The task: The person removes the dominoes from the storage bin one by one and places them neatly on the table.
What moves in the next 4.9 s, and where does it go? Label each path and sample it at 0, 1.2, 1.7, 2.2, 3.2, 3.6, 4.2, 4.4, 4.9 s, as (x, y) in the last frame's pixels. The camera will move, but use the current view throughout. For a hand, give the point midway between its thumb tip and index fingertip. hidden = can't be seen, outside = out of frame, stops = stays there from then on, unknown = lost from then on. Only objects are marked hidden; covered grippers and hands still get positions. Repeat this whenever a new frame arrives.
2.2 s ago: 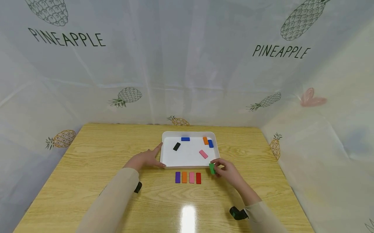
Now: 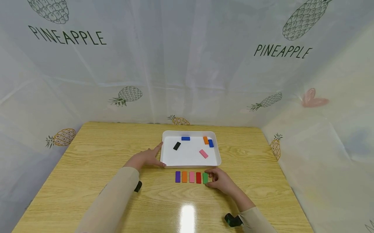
pink domino: (203, 153) (203, 153) (203, 153) (202, 155) (200, 157) (197, 159) (187, 170) (183, 175) (179, 184)
right hand: (206, 181) (208, 157) (202, 157) (201, 159) (199, 159) (197, 161) (187, 173) (182, 177) (178, 188)

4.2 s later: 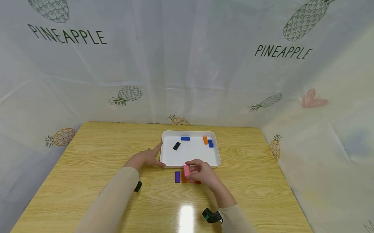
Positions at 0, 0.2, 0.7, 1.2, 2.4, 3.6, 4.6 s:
pink domino: (187, 170) (182, 175) (179, 185) (177, 190) stops
right hand: (186, 173) (182, 177) (178, 188) (176, 194) (175, 195) (176, 191) (181, 158)

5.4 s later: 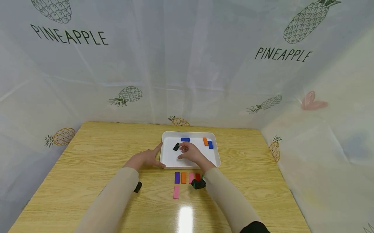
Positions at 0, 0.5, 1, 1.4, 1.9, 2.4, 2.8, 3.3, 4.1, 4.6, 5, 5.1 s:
black domino: (176, 147) (176, 147) (177, 147) (176, 149) (173, 153) (174, 154) (175, 155) (181, 156) (184, 163) (188, 173) (189, 177) (189, 178)
right hand: (178, 153) (177, 150) (176, 149) (176, 151) (177, 155) (177, 156) (179, 158) (185, 160) (189, 164) (191, 171) (189, 176) (188, 178)

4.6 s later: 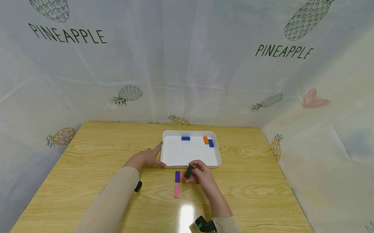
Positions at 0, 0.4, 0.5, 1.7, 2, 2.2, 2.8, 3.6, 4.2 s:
black domino: (189, 172) (189, 176) (189, 177) (185, 190) stops
right hand: (192, 170) (190, 174) (189, 177) (182, 194) (182, 195) (182, 195) (182, 196) (194, 181) (206, 165)

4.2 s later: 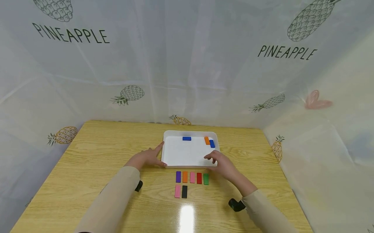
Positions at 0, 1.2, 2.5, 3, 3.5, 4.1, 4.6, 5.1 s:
blue domino: (212, 144) (212, 145) (211, 148) (210, 150) (209, 153) (202, 167) (196, 179) (194, 189)
right hand: (207, 166) (211, 149) (211, 148) (209, 151) (207, 156) (201, 171) (194, 185) (192, 195)

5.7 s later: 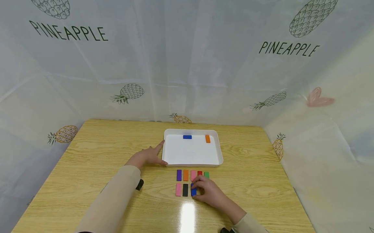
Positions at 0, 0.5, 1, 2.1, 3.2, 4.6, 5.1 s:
orange domino: (208, 138) (208, 138) (208, 138) (208, 138) (207, 140) (200, 150) (200, 154)
right hand: (192, 198) (192, 199) (192, 197) (203, 154) (202, 143) (200, 155) (200, 157)

